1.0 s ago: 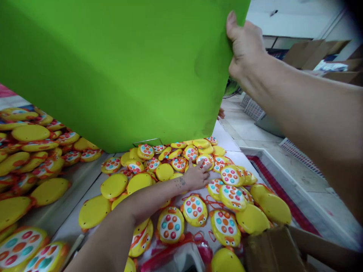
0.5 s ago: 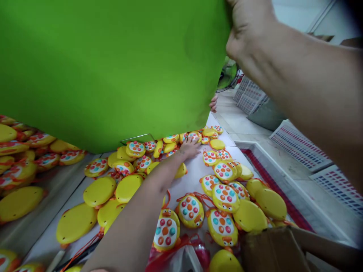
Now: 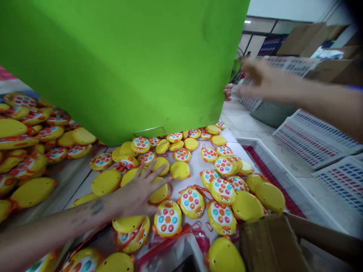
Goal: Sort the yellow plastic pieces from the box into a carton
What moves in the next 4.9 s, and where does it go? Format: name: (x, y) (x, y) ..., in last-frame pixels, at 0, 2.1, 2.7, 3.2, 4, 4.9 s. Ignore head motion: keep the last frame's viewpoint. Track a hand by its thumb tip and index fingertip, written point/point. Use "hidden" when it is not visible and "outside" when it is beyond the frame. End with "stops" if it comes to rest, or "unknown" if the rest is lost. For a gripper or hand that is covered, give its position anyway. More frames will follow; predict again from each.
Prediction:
yellow toy with colored buttons: (192, 202) (190, 173) hidden hidden hidden hidden
yellow toy with colored buttons: (168, 219) (205, 191) (188, 153) (165, 165) stops
yellow toy with colored buttons: (222, 218) (226, 191) hidden hidden hidden hidden
yellow oval plastic toy: (248, 206) (220, 174) hidden hidden hidden hidden
left hand: (162, 208)/(175, 178) (198, 206)/(208, 195) (188, 159)/(191, 153) (122, 184)/(117, 159) (128, 169)/(132, 162) (129, 150)/(133, 144)

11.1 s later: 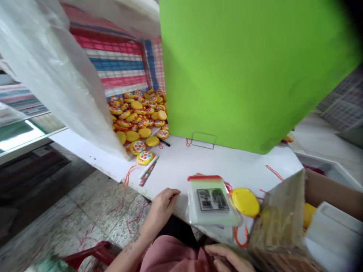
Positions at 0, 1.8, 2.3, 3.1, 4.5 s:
white pen: (149, 168) (155, 161) (201, 226) outside hidden
left hand: (175, 194)/(180, 193) (147, 171)/(150, 166) (183, 230)/(187, 220) unknown

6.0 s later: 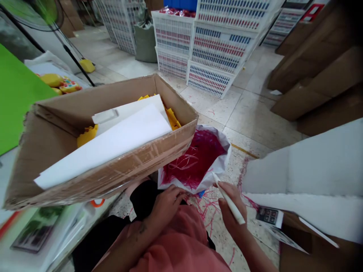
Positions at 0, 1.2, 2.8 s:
white pen: (230, 201) (228, 202) (218, 200)
white and blue bag of red strings: (196, 160) (194, 166) (186, 175)
left hand: (183, 195)/(186, 195) (205, 193)/(201, 180) (177, 195)/(179, 183)
right hand: (220, 198)/(219, 184) (219, 196)/(219, 188) (207, 201)/(203, 190)

